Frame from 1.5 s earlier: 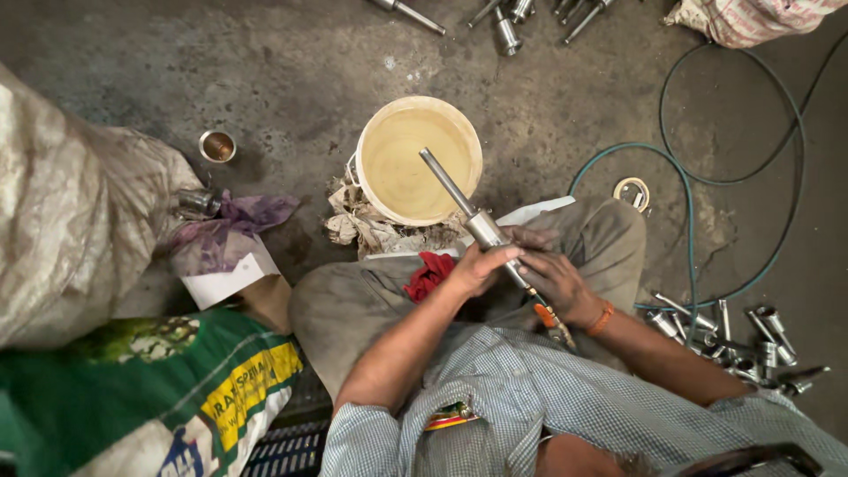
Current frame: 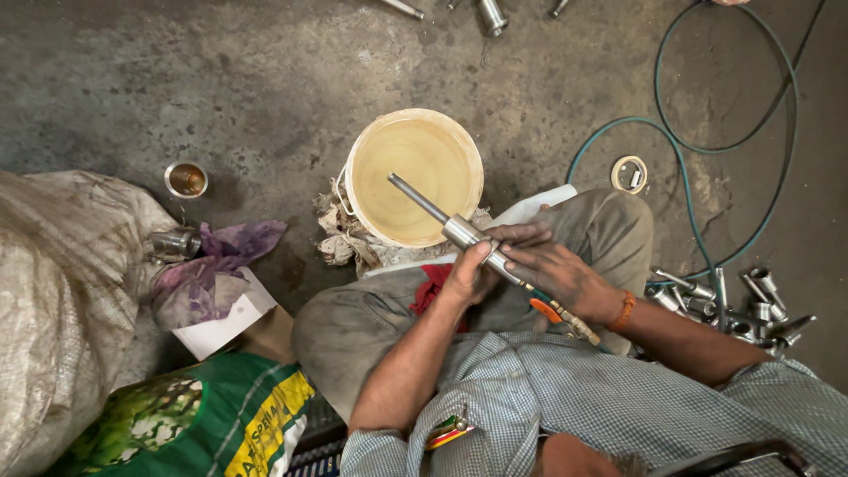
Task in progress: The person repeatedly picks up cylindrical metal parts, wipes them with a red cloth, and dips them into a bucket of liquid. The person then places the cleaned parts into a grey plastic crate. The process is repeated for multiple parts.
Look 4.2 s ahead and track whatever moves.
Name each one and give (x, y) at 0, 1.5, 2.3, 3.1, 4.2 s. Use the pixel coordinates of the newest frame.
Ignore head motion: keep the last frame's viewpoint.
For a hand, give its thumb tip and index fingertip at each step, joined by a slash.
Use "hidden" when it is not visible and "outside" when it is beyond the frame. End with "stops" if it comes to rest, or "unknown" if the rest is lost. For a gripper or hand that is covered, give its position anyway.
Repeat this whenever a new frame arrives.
steel air-hose adapter with orange valve: (510, 269) (527, 224) (518, 239) (487, 207) (483, 205)
steel cylindrical part with stem: (441, 219) (453, 203) (444, 211) (415, 195) (415, 188)
left hand: (483, 244)/(535, 232) (491, 229)/(516, 217) (479, 228)/(519, 224) (445, 210)/(492, 197) (435, 217)/(482, 193)
right hand: (534, 322)/(509, 264) (603, 221)/(520, 228) (570, 251)/(523, 226) (544, 202)/(509, 195) (531, 204)/(521, 210)

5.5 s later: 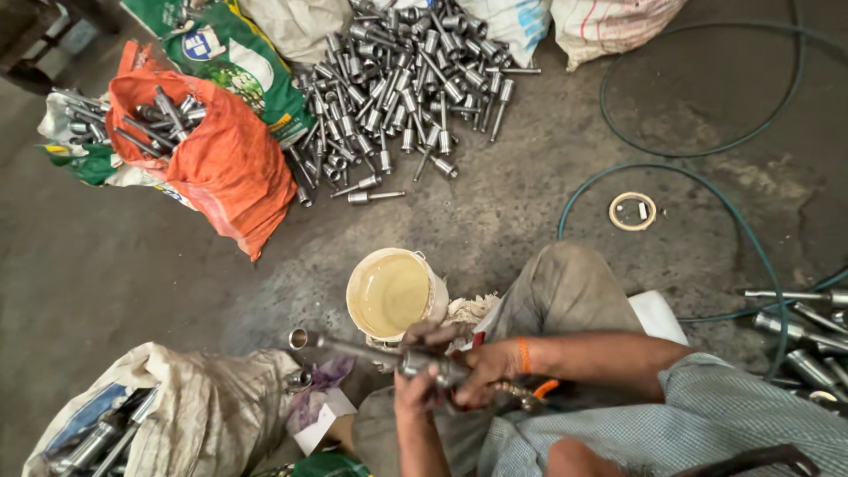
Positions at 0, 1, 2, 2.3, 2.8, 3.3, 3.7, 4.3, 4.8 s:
steel air-hose adapter with orange valve: (457, 376) (453, 330) (448, 356) (441, 361) (444, 357) (478, 318) (481, 302) (472, 303) (455, 332)
steel cylindrical part with stem: (391, 358) (392, 308) (487, 242) (394, 116) hidden hidden hidden hidden hidden
left hand: (431, 366)/(430, 326) (357, 340)/(349, 325) (487, 229)/(486, 231) (405, 129)/(384, 101) (399, 297)/(394, 278) outside outside outside outside
right hand: (459, 398)/(453, 400) (446, 349)/(437, 320) (456, 376)/(442, 345) (453, 377)/(440, 351) (450, 376)/(444, 350) (474, 345)/(477, 323) (479, 325)/(483, 310) (475, 326)/(478, 312) (460, 355)/(465, 343)

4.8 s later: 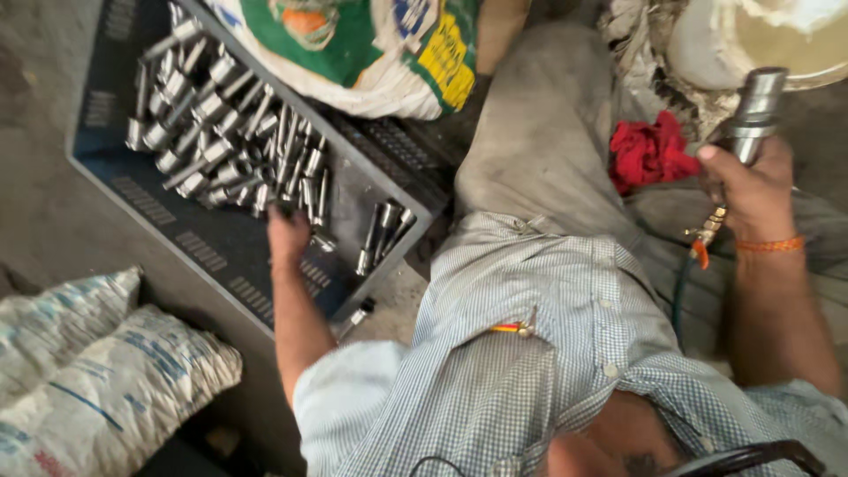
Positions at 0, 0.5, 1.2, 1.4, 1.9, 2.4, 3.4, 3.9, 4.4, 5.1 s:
steel air-hose adapter with orange valve: (746, 136) (619, 191) (619, 209) (615, 215) (610, 211) (607, 208) (803, 181) (807, 235) (715, 260) (721, 196)
steel cylindrical part with stem: (307, 232) (582, 142) (782, 203) (727, 199) (733, 201) (696, 186) outside outside (819, 143) (785, 68)
left hand: (302, 204)/(285, 193) (437, 105)/(419, 80) (593, 141)/(593, 107) (530, 106)/(520, 105) (538, 126)/(535, 101) (505, 81)/(504, 89) (695, 284)/(733, 271) (746, 228)/(738, 217) (781, 229)/(752, 259) (771, 144)/(795, 196)
right hand: (704, 153)/(721, 154) (598, 208)/(618, 180) (609, 238)/(608, 198) (605, 242)/(604, 208) (599, 240)/(601, 209) (598, 235)/(600, 207) (778, 166)/(781, 163) (768, 223)/(774, 219) (701, 269)/(682, 256) (680, 251)/(712, 211)

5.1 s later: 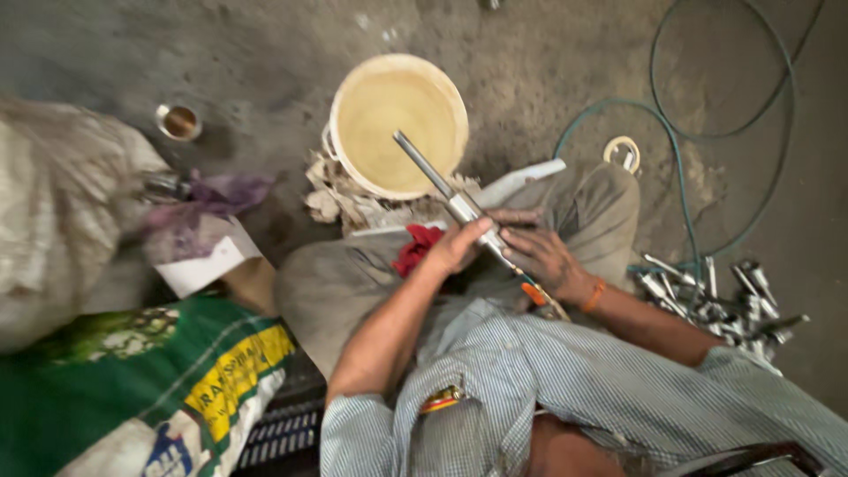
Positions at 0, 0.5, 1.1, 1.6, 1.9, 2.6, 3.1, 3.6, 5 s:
steel air-hose adapter with orange valve: (498, 248) (485, 231) (481, 223) (486, 220) (487, 207) (493, 172) (480, 159) (458, 144) (472, 204)
steel cylindrical part with stem: (441, 188) (425, 180) (420, 176) (419, 176) (418, 167) (419, 151) (406, 140) (391, 132) (406, 163)
left hand: (484, 221)/(526, 218) (449, 196)/(517, 200) (434, 194)/(511, 192) (435, 194)/(510, 179) (442, 190)/(503, 169) (456, 178)/(497, 172) (443, 175)/(482, 167) (431, 170)/(464, 149) (416, 179)/(468, 176)
right hand: (520, 283)/(504, 251) (508, 285)/(492, 230) (512, 287)/(489, 221) (513, 261)/(496, 216) (530, 241)/(508, 202) (568, 169)/(487, 185) (555, 151)/(477, 171) (532, 132)/(463, 157) (499, 243)/(501, 199)

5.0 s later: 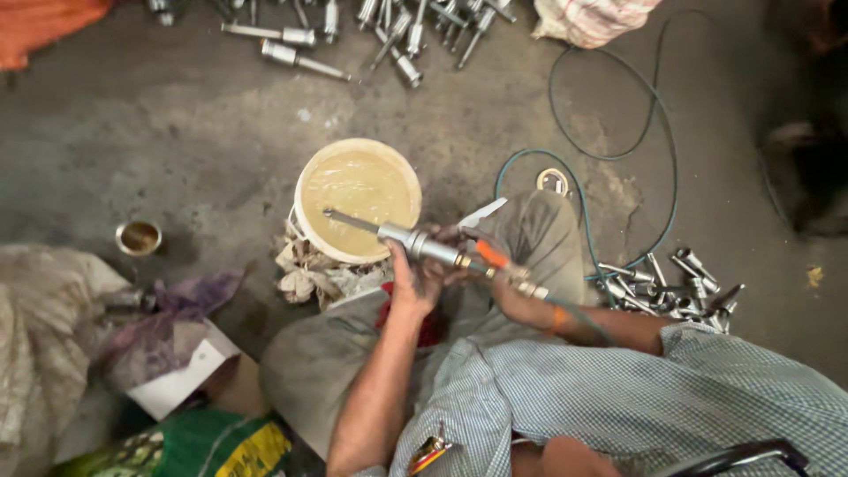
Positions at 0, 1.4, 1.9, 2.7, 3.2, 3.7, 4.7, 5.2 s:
steel air-hose adapter with orange valve: (443, 253) (447, 243) (450, 238) (463, 224) (505, 176) (494, 180) (513, 202) (523, 213)
steel cylindrical part with stem: (375, 229) (411, 199) (410, 184) (432, 142) (462, 125) hidden hidden hidden
left hand: (387, 241)/(432, 230) (433, 258)/(413, 236) (446, 239)/(388, 203) (476, 161)/(450, 153) (482, 128)/(466, 130) (433, 82)/(413, 63) outside outside
right hand: (475, 282)/(466, 243) (440, 264)/(430, 248) (444, 252)/(443, 233) (457, 235)/(458, 212) (492, 181)/(495, 170) (484, 187)/(487, 177) unknown

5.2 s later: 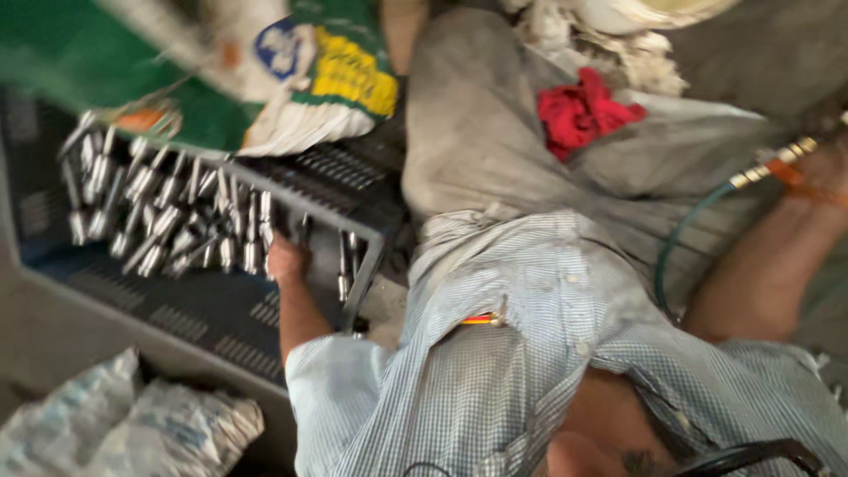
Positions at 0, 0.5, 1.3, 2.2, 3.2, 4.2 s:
steel air-hose adapter with orange valve: (802, 148) (720, 172) (576, 176) (577, 193) (579, 187) (733, 111)
steel cylindrical part with stem: (303, 236) (283, 257) (451, 125) (517, 140) (531, 132) (784, 60)
left hand: (306, 233)/(281, 226) (294, 229)/(280, 224) (433, 113)/(409, 88) (455, 56)/(450, 91) (482, 71)/(470, 65) (666, 249)/(692, 225)
right hand: outside/(847, 97) (748, 111)/(744, 134) (572, 198)/(582, 165) (572, 220)/(567, 182) (575, 212)/(570, 184) (705, 108)/(708, 101)

